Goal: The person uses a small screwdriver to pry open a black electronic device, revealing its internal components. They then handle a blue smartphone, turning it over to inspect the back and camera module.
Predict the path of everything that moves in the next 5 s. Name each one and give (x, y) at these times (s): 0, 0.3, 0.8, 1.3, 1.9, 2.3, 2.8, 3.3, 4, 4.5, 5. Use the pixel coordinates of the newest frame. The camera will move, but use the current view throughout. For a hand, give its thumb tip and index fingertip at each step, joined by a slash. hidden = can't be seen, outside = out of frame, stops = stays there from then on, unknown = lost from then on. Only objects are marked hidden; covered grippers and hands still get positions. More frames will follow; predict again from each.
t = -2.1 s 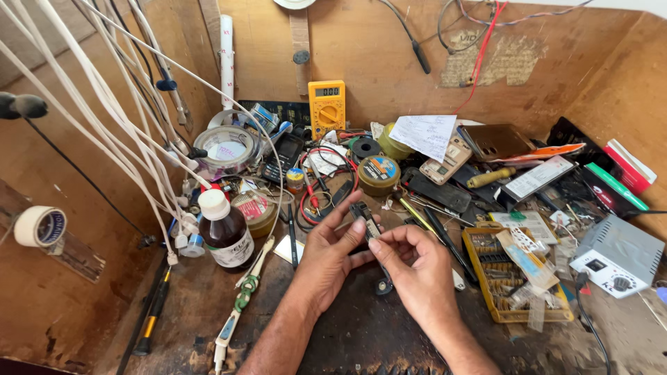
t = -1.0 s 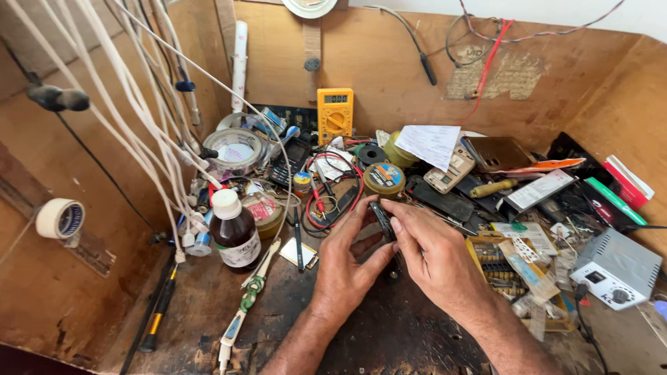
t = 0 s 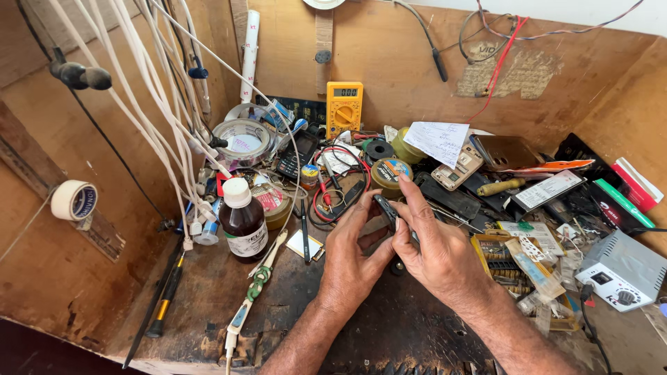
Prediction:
black keypad phone body with blue circuit board: (390, 214) (385, 211) (375, 206) (371, 207) (376, 211) (372, 210) (371, 211) (373, 215) (373, 214) (370, 212) (367, 212)
small yellow-green screwdriver: (432, 221) (432, 221) (432, 221) (432, 221) (423, 217) (429, 205) (474, 216) (454, 225) (428, 246) (405, 290) (414, 290)
left hand: (398, 236)/(375, 188) (397, 233)/(376, 187) (391, 224)/(364, 184) (388, 225)/(356, 181) (388, 228)/(362, 185) (385, 224)/(359, 183) (386, 226)/(361, 180) (387, 230)/(366, 189) (387, 233)/(366, 191) (382, 232)/(359, 188) (382, 228)/(353, 182)
right hand: (397, 225)/(407, 175) (394, 223)/(403, 176) (468, 244)/(468, 241) (450, 231)/(448, 227) (426, 235)/(441, 236) (437, 220)/(445, 221) (446, 215)/(435, 210) (417, 219)/(413, 215) (397, 234)/(403, 224) (383, 251)/(385, 240) (382, 252)/(388, 241)

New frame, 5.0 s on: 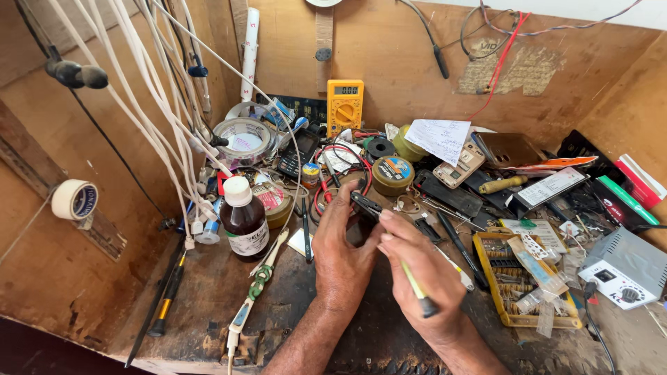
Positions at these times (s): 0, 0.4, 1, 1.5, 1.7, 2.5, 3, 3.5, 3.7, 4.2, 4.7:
black keypad phone body with blue circuit board: (367, 206) (371, 211) (388, 226) (390, 230) (390, 230) (393, 230) (389, 224) (391, 223) (391, 223) (384, 220) (389, 228)
small yellow-green screwdriver: (414, 282) (471, 213) (422, 223) (415, 233) (416, 233) (417, 227) (409, 232) (411, 239) (411, 239) (393, 256) (449, 230)
left hand: (382, 223)/(352, 177) (379, 213)/(347, 177) (378, 222)/(371, 188) (382, 225)/(377, 194) (382, 225)/(378, 195) (383, 218)/(380, 195) (384, 217)/(385, 199) (385, 219)/(379, 196) (385, 220)/(378, 195) (387, 226)/(378, 198) (372, 215)/(380, 204)
right hand: (382, 245)/(388, 235) (448, 209)/(436, 207) (390, 237)/(398, 212) (395, 241)/(396, 224) (396, 238)/(396, 222) (398, 230)/(398, 226) (401, 237)/(401, 221) (404, 230)/(406, 220) (404, 230)/(406, 220) (398, 241)/(405, 227) (427, 221)/(424, 221)

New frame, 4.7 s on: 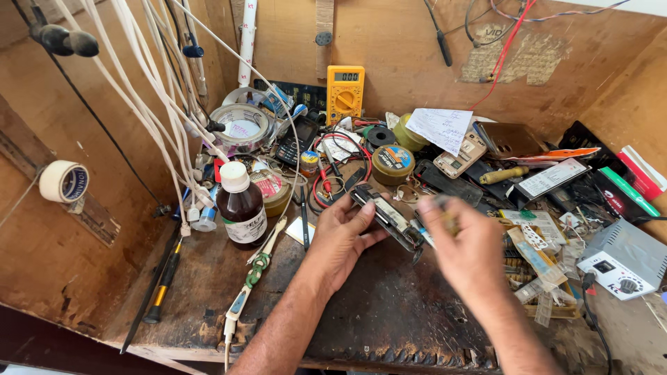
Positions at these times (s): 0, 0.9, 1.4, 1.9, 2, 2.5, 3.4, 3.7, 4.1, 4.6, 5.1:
black keypad phone body with blue circuit board: (388, 217) (377, 221) (375, 220) (376, 221) (375, 220) (375, 221) (371, 223) (370, 223) (369, 222) (372, 223) (377, 224)
small yellow-green screwdriver: (448, 219) (440, 226) (454, 215) (447, 210) (446, 210) (443, 213) (435, 216) (435, 213) (437, 217) (442, 240) (435, 231)
left hand: (371, 203)/(378, 192) (363, 211)/(358, 185) (359, 209)/(352, 185) (360, 211)/(352, 185) (361, 210)/(352, 184) (359, 209)/(352, 184) (356, 212)/(351, 183) (355, 212)/(350, 183) (355, 211)/(350, 182) (358, 212)/(354, 182) (361, 210)/(354, 187)
right hand: (426, 210)/(423, 210) (411, 234)/(406, 236) (464, 198)/(437, 209) (429, 207)/(421, 207) (428, 208)/(420, 210) (422, 213)/(415, 215) (434, 208)/(420, 212) (431, 209)/(417, 209) (418, 213)/(409, 212) (417, 236)/(416, 223) (411, 227)/(410, 217)

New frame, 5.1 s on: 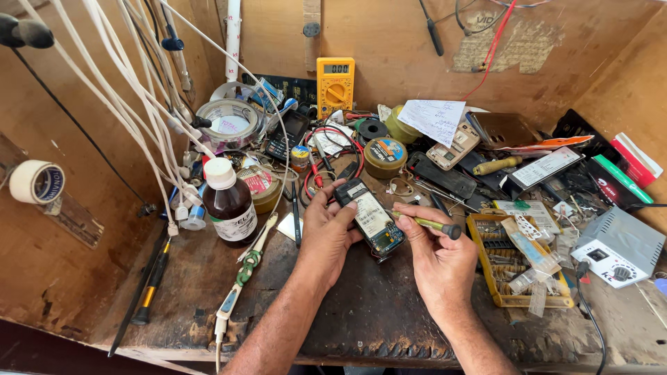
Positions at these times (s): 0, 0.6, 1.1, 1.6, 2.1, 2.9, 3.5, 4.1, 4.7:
small yellow-green screwdriver: (427, 223) (436, 219) (425, 222) (420, 221) (429, 217) (428, 211) (428, 212) (425, 207) (398, 226)
left hand: (353, 204)/(346, 181) (351, 203)/(343, 181) (352, 203)/(343, 180) (352, 203)/(343, 180) (350, 205)/(344, 180) (384, 227)/(342, 175) (347, 197)/(347, 180) (329, 189)/(357, 186) (330, 187)/(347, 171)
right hand: (403, 220)/(402, 209) (414, 213)/(411, 204) (402, 219)/(400, 209) (398, 220)/(395, 207) (410, 212)/(404, 206) (424, 204)/(409, 203) (422, 206)/(408, 206) (416, 212)/(417, 210) (400, 212)/(407, 204)

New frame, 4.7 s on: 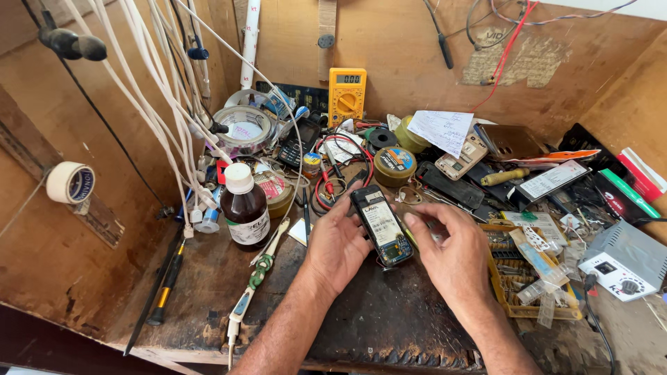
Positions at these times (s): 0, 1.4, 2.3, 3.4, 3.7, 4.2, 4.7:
black keypad phone body with blue circuit board: (381, 226) (404, 222) (420, 223) (426, 213) (428, 213) (433, 210) (436, 211)
black phone front cover: hidden (386, 219) (393, 203) (349, 193) (351, 198) (346, 207) (346, 207)
black rubber phone keypad: hidden hidden (411, 243) (412, 233) stops
left hand: (344, 195)/(360, 181) (416, 204)/(401, 180) (427, 203)/(404, 165) (361, 199)/(335, 168) (359, 209)/(340, 182) (429, 252)/(410, 199) (418, 246)/(411, 200)
right hand: (412, 221)/(419, 214) (428, 221)/(405, 221) (430, 226)/(416, 225) (446, 224)/(434, 215) stops

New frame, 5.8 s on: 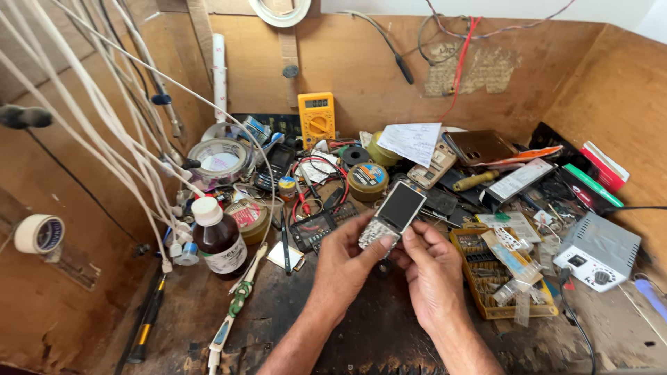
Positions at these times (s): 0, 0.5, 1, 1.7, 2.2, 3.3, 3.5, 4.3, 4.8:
black keypad phone body with blue circuit board: (392, 218) (379, 220) (379, 223) (378, 222) (370, 217) (376, 219) (377, 219) (389, 233) (387, 218)
left hand: (389, 238)/(382, 214) (369, 235)/(374, 216) (367, 237)/(374, 219) (365, 237)/(372, 219) (362, 244)/(360, 210) (362, 248)/(363, 209) (363, 251)/(367, 211) (369, 249)/(378, 219) (357, 224)/(360, 201)
right hand: (409, 230)/(400, 222) (404, 228)/(409, 215) (381, 232)/(408, 205) (380, 232)/(410, 206) (375, 242)/(397, 208) (412, 228)/(427, 214) (414, 228)/(428, 213) (420, 229)/(430, 213) (419, 231)/(423, 213)

